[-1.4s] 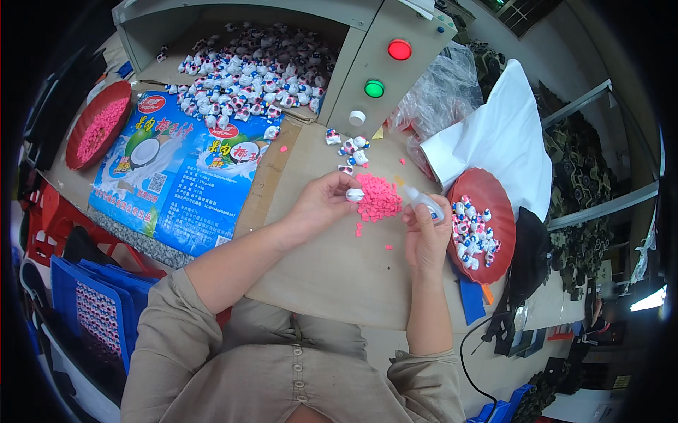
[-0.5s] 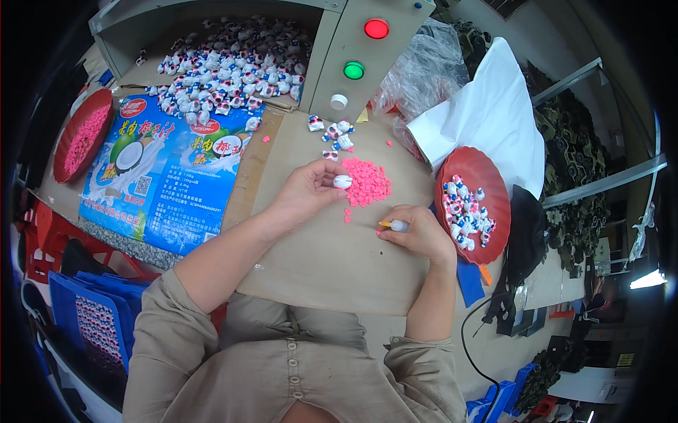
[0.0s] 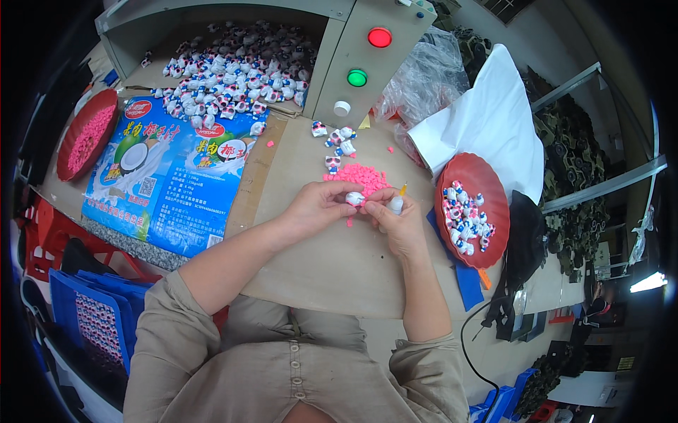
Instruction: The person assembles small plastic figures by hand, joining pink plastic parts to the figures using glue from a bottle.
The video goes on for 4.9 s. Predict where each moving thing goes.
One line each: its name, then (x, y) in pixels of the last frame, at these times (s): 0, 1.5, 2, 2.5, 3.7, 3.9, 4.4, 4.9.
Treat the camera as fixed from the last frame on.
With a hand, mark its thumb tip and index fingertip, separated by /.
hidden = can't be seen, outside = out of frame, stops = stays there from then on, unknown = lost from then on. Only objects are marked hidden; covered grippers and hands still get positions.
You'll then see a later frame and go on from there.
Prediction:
small glue bottle with yellow nozzle: (395, 205) (384, 206) (380, 207) (392, 194) (403, 196) stops
white and blue plastic figure: (355, 199) (349, 195) (348, 196) hidden (330, 185) stops
white and blue plastic figure: (333, 164) (333, 164) (333, 164) (335, 159) (352, 182) stops
left hand: (354, 211)/(363, 190) (354, 199)/(360, 189) (349, 198)/(357, 193) (337, 169)/(327, 157) (357, 194)/(358, 179) stops
right hand: (368, 206)/(370, 202) (362, 203)/(360, 198) (360, 203)/(359, 199) (398, 189)/(388, 179) (404, 194)/(404, 190) stops

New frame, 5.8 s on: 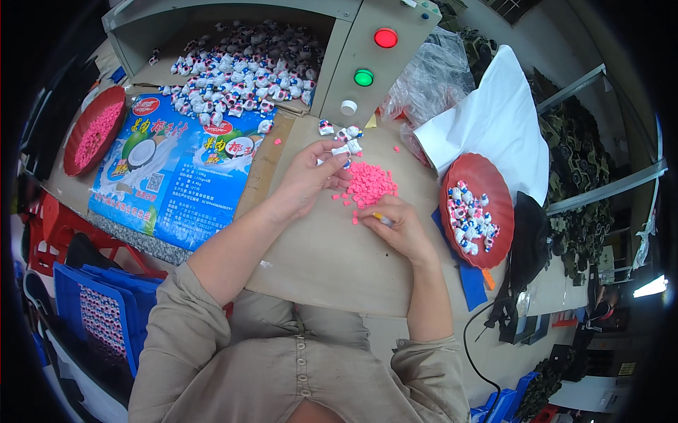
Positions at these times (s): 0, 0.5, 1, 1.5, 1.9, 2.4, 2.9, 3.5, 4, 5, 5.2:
small glue bottle with yellow nozzle: (386, 220) (398, 205) (400, 200) (400, 201) (395, 202) (391, 200) (399, 179) (405, 186) (417, 187) (404, 196) (403, 196)
white and blue plastic figure: (320, 162) (335, 180) (344, 194) (349, 197) (343, 190) (340, 188) hidden hidden hidden hidden hidden
white and blue plastic figure: (340, 151) (360, 173) (367, 191) (369, 192) (365, 190) (361, 188) hidden hidden hidden hidden hidden
white and blue plastic figure: (325, 127) (325, 127) (325, 127) (325, 127) (325, 127) (325, 127) (325, 127) (336, 143) (345, 158) (354, 183) (353, 183)
left hand: (345, 157)/(347, 148) (359, 182)/(365, 167) (365, 199)/(374, 187) (369, 202)/(379, 192) (367, 195)/(375, 190) (364, 195)/(372, 189) (482, 197)/(481, 198) (325, 139)/(336, 128) (349, 169)/(351, 157) (359, 196)/(361, 180) (359, 197)/(360, 181)
right hand: (370, 222)/(368, 216) (374, 205)/(374, 202) (378, 194)/(379, 191) (379, 193)/(380, 193) (375, 198)/(375, 192) (372, 195)/(373, 191) (399, 188)/(392, 175) (413, 180)/(411, 175) (425, 184)/(420, 177) (407, 195)/(406, 187) (405, 194)/(404, 187)

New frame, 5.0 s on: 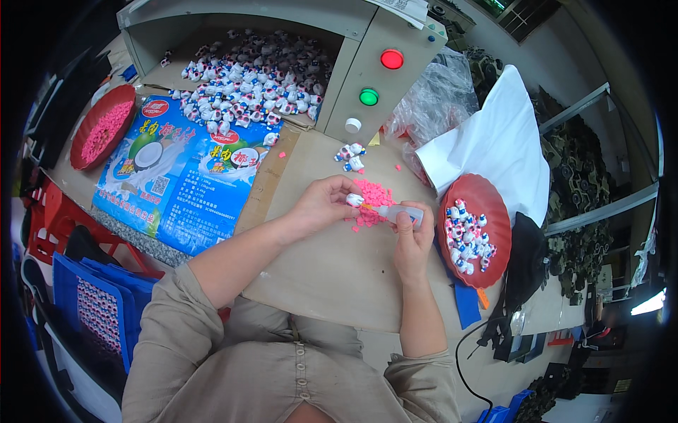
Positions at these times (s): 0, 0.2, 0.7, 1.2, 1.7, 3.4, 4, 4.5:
small glue bottle with yellow nozzle: (403, 215) (402, 215) (403, 214) (403, 214) (403, 214) (387, 224) (401, 217) (396, 218)
white and blue plastic figure: (355, 200) (353, 200) (353, 199) (353, 199) (353, 198) (346, 180) (362, 206) (362, 210)
left hand: (359, 213)/(362, 197) (359, 213)/(361, 198) (358, 212)/(359, 196) (358, 213)/(359, 196) (357, 212)/(359, 196) (353, 193)/(352, 179) (362, 212)/(372, 201) (362, 218)/(371, 209)
right hand: (405, 213)/(405, 206) (404, 213)/(403, 205) (401, 215)/(405, 207) (404, 212)/(406, 205) (403, 211)/(405, 204) (371, 222)/(373, 219) (376, 216)/(376, 211) (371, 217)/(374, 211)

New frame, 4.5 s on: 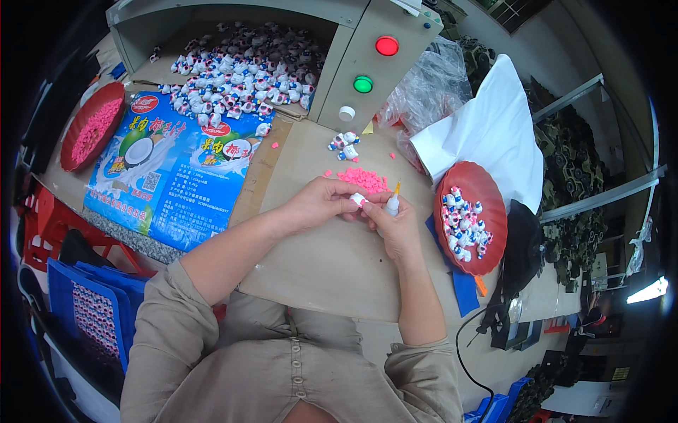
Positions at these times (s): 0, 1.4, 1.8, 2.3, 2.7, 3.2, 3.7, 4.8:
small glue bottle with yellow nozzle: (392, 206) (392, 195) (405, 197) (401, 198) (397, 199) (398, 199) (398, 199) (358, 222)
white and blue plastic figure: (358, 199) hidden (322, 186) (324, 190) (324, 191) (323, 190) (323, 189) (307, 170)
white and blue plastic figure: (337, 143) (339, 140) (346, 179) (347, 184) (348, 185) (347, 184) (346, 183) (330, 159)
left hand: (358, 207)/(367, 198) (340, 147)/(334, 136) (348, 191)/(353, 175) (351, 196)/(355, 182) (350, 197)/(355, 183) (350, 194)/(352, 183) (348, 195)/(350, 182) (335, 167)/(336, 156)
right hand: (367, 206)/(370, 200) (395, 197)/(392, 185) (411, 197)/(407, 189) unknown

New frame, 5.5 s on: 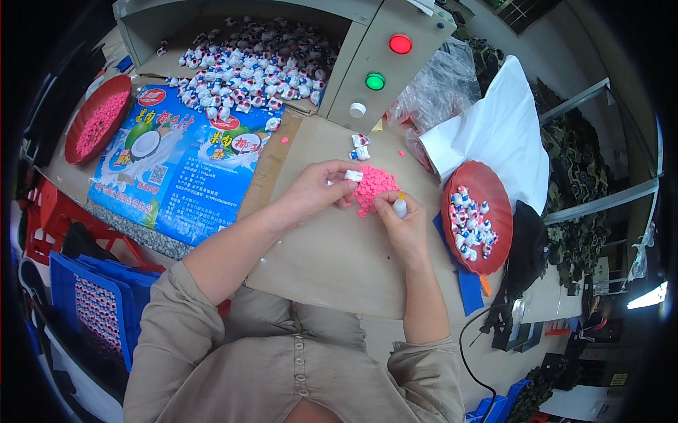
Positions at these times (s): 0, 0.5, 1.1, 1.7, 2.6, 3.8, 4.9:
small glue bottle with yellow nozzle: (399, 207) (370, 218) (399, 205) (397, 203) (389, 206) (394, 184) (420, 184)
white and blue plastic figure: (329, 183) (318, 167) (333, 186) (338, 199) (339, 195) (348, 196) hidden
white and blue plastic figure: (354, 176) (342, 155) (357, 180) (364, 198) (360, 196) (367, 184) hidden
left hand: (356, 186)/(362, 171) (345, 164)/(349, 153) (359, 191)/(365, 177) (361, 207)/(372, 194) (363, 201)/(372, 196) (371, 185)/(374, 183) (354, 160)/(357, 152)
right hand: (376, 205)/(376, 204) (362, 218)/(362, 209) (374, 205)/(376, 200) (373, 206)/(375, 198) (370, 204)/(367, 200) (379, 187)/(373, 184) (427, 184)/(423, 178)

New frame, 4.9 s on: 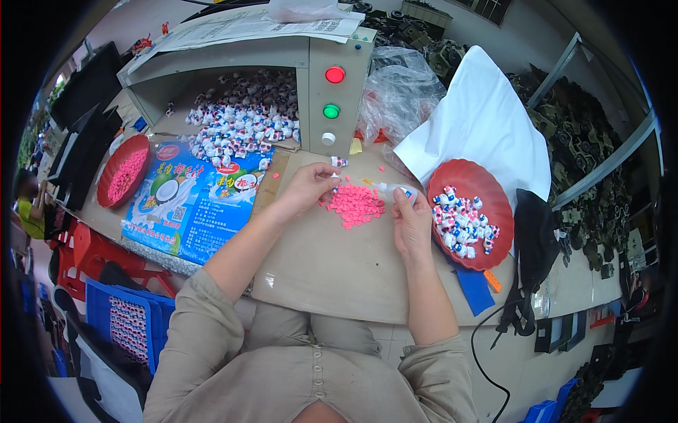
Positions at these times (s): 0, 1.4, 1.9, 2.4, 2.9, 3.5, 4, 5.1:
small glue bottle with yellow nozzle: (398, 192) hidden (383, 208) (383, 209) (383, 209) (395, 203) (388, 220) (377, 214)
white and blue plastic figure: (335, 178) (337, 205) (337, 205) (337, 203) (336, 203) (337, 200) (338, 203) (346, 213)
left hand: (338, 183)/(341, 176) (342, 218)/(346, 203) (343, 218)/(346, 203) (343, 216)/(344, 202) (343, 217)/(344, 202) (342, 213)/(346, 200) (342, 213)/(347, 200) (347, 223)/(358, 211)

